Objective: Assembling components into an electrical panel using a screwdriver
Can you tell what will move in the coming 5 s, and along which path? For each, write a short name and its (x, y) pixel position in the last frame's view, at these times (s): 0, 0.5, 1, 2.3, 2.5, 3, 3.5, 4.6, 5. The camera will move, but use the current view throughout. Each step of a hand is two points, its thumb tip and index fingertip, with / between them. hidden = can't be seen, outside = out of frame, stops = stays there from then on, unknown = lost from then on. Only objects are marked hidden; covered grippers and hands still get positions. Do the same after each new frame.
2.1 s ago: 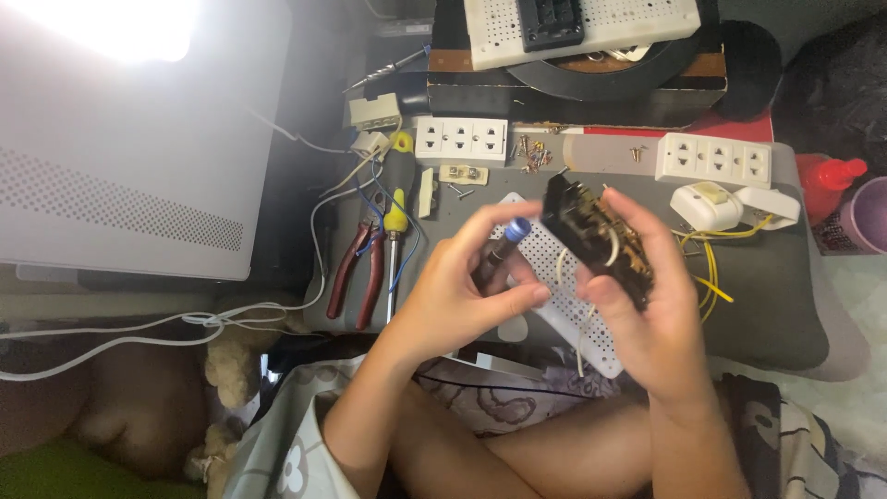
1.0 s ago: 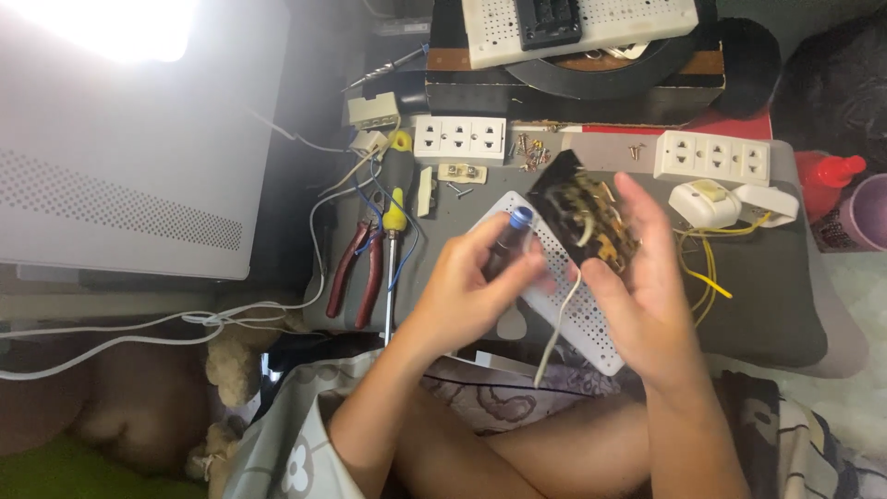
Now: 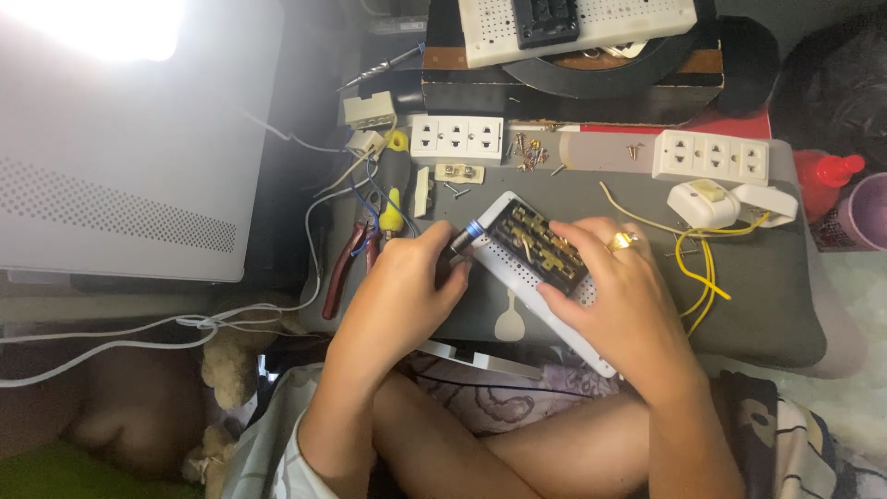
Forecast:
black socket base with brass contacts and white wires: (538, 245) (537, 246) (544, 239) (600, 230) (593, 240) (578, 242) (550, 255) (605, 230) (609, 223)
white perforated mounting panel: (543, 284) (543, 284) (543, 284) (552, 293) (553, 291) (549, 285) (562, 275) (576, 275) (579, 279)
small dark screwdriver with blue cap: (456, 248) (458, 256) (452, 248) (470, 209) (472, 212) (474, 212) (476, 216) (464, 223) (484, 236)
left hand: (460, 273)/(452, 262) (459, 282)/(444, 274) (467, 272)/(443, 271) (494, 215)/(486, 197) (490, 221)/(483, 205) (488, 223)/(483, 200) (488, 236)/(489, 199) (493, 248)/(506, 222) (517, 257)/(526, 252)
right hand: (548, 289)/(555, 226) (529, 310)/(563, 211) (547, 274)/(566, 217) (606, 269)/(618, 235) (596, 287)/(606, 256) (575, 290)/(594, 235) (522, 305)/(572, 208) (590, 283)/(626, 197) (588, 276)/(627, 198)

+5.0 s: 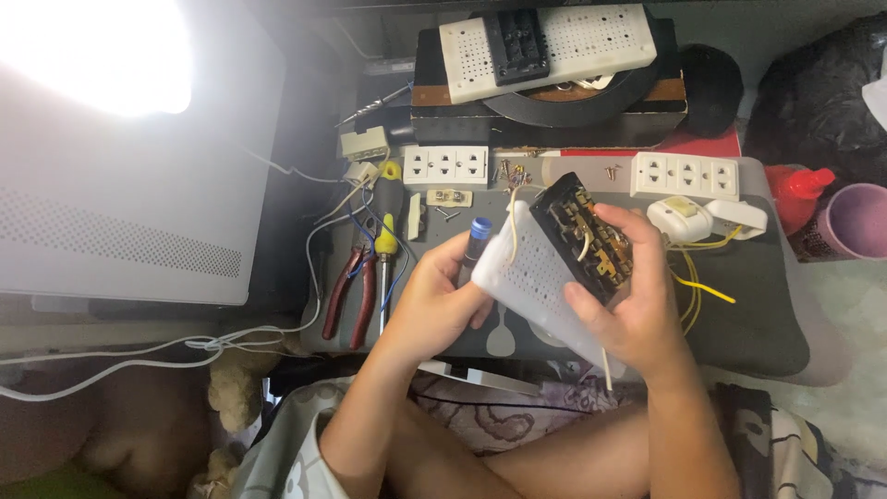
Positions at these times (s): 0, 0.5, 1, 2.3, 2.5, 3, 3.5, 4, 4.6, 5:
black socket base with brass contacts and white wires: (585, 237) (627, 222) (655, 219) (591, 271) (629, 276) (572, 291) (565, 282) (554, 295) (540, 296) (542, 293)
white perforated mounting panel: (554, 288) (554, 294) (584, 280) (552, 276) (582, 287) (562, 296) (560, 297) (569, 308) stops
small dark screwdriver with blue cap: (471, 254) (465, 258) (454, 255) (489, 289) (466, 278) (444, 261) (466, 253) (478, 255) stops
left hand: (502, 272)/(510, 266) (480, 281)/(497, 274) (472, 271)/(468, 283) (492, 319)/(496, 319) (470, 296)/(478, 310) (456, 273)/(474, 219) (490, 272)/(500, 237) (500, 274)/(512, 237) (502, 275)/(512, 244) (504, 281)/(515, 250)
right hand: (569, 287)/(600, 214) (623, 265)/(643, 193) (648, 263)/(676, 185) (564, 350)/(589, 217) (590, 348)/(615, 219) (574, 347)/(550, 257) (550, 320)/(547, 246) (543, 328)/(534, 256) (526, 328)/(517, 259) (547, 348)/(524, 250)

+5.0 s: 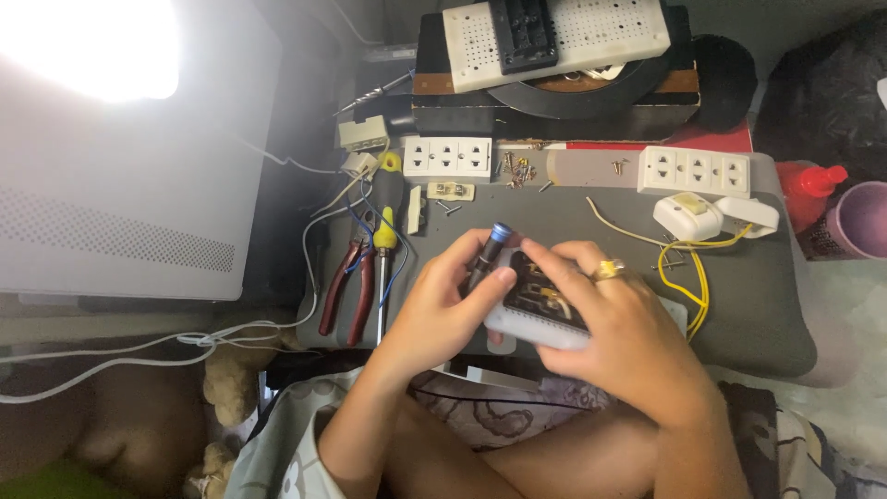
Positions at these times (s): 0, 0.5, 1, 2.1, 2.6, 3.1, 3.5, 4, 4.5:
black socket base with brass contacts and white wires: (546, 291) (611, 262) hidden (619, 256) (637, 246) (669, 244) (663, 247) (647, 246) (636, 249)
white perforated mounting panel: (577, 305) (604, 332) (564, 329) (563, 283) (574, 281) (590, 257) (577, 241) (572, 250) (565, 258)
small dark screwdriver with blue cap: (485, 258) (480, 314) (498, 354) (519, 293) (460, 240) (514, 264) stops
left hand: (507, 280)/(519, 247) (525, 387)/(517, 310) (548, 354)/(549, 313) (552, 325)/(507, 209) (469, 260)/(450, 195) (503, 296)/(532, 275) (535, 301)/(531, 289) (527, 314)/(533, 267) (501, 258)/(524, 257)
right hand: (550, 348)/(528, 246) (619, 384)/(577, 253) (611, 324)/(542, 294) (630, 274)/(629, 206) (627, 266)/(626, 216) (639, 264)/(651, 209) (626, 270)/(640, 211) (610, 271)/(629, 209) (587, 264)/(625, 202)

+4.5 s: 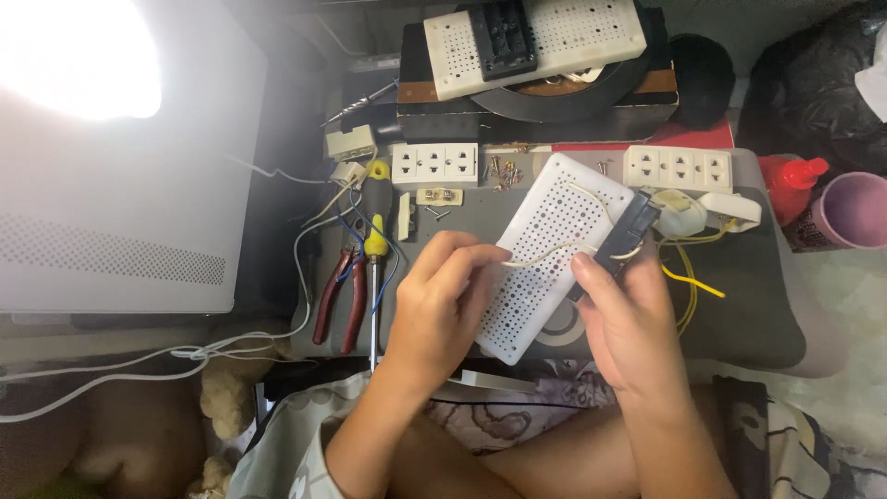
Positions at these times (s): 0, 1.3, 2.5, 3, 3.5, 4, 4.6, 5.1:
black socket base with brass contacts and white wires: (617, 244) (618, 245) (598, 252) (599, 251) (603, 275) (598, 275) (620, 289) (591, 309)
white perforated mounting panel: (547, 256) (546, 265) (534, 336) (540, 344) (550, 343) (553, 308) (572, 299) (555, 296)
left hand: (485, 258)/(506, 257) (520, 281)/(524, 268) (510, 349)/(533, 309) (522, 329)/(537, 339) (542, 339)/(549, 325) (538, 334)/(517, 326) (525, 342)/(502, 338) (480, 335)/(487, 309)
right hand: (570, 261)/(605, 200) (572, 269)/(597, 206) (570, 292)/(588, 222) (567, 286)/(599, 201) (589, 301)/(592, 224) (546, 354)/(602, 225) (570, 379)/(632, 225) (568, 372)/(582, 256)

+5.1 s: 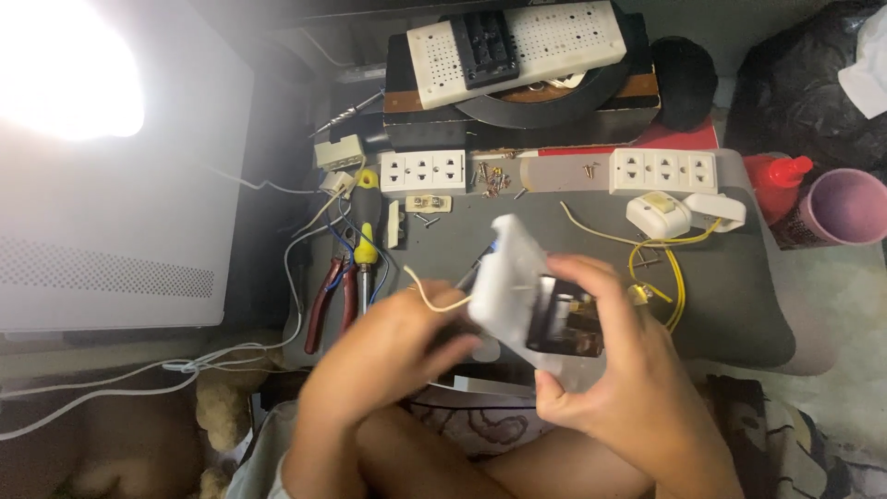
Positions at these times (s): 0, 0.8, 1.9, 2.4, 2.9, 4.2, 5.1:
black socket base with brass contacts and white wires: (570, 317) (519, 320) (500, 318) (494, 309) (504, 315) (508, 316) (514, 322)
white perforated mounting panel: (534, 305) (550, 323) (551, 319) (550, 294) (554, 301) (512, 326) (515, 337)
left hand: (461, 347)/(468, 320) (493, 360)/(495, 289) (462, 350)/(467, 283) (462, 348)/(453, 286) (469, 349)/(470, 281) (514, 376)/(491, 263) (507, 383)/(506, 268)
right hand: (550, 381)/(558, 265) (541, 374)/(518, 271) (547, 370)/(513, 296) (540, 344)/(541, 271) (540, 347)/(542, 287) (528, 322)/(530, 265) (529, 332)/(534, 252)

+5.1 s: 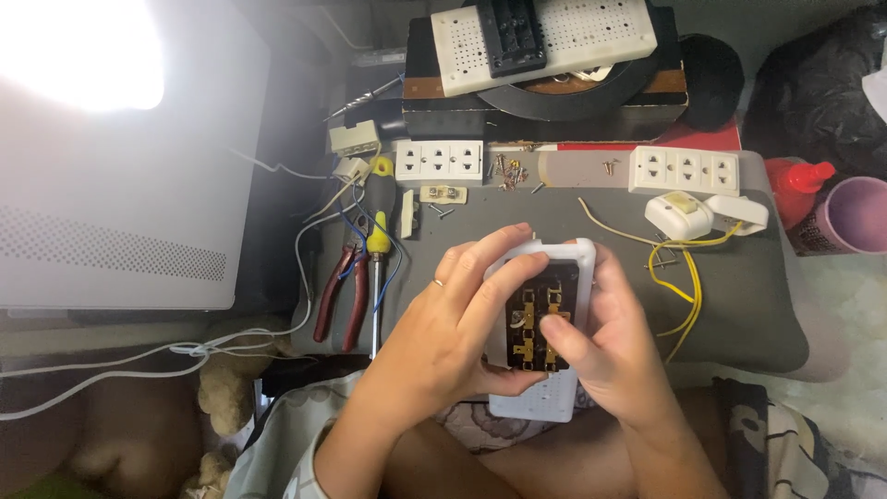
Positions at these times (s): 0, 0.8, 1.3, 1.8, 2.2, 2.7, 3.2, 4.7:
left hand: (529, 378)/(540, 260) (525, 386)/(539, 262) (526, 386)/(536, 262) (532, 383)/(537, 259) (539, 386)/(514, 236) (532, 381)/(529, 253) (524, 375)/(523, 248) (519, 379)/(518, 253)

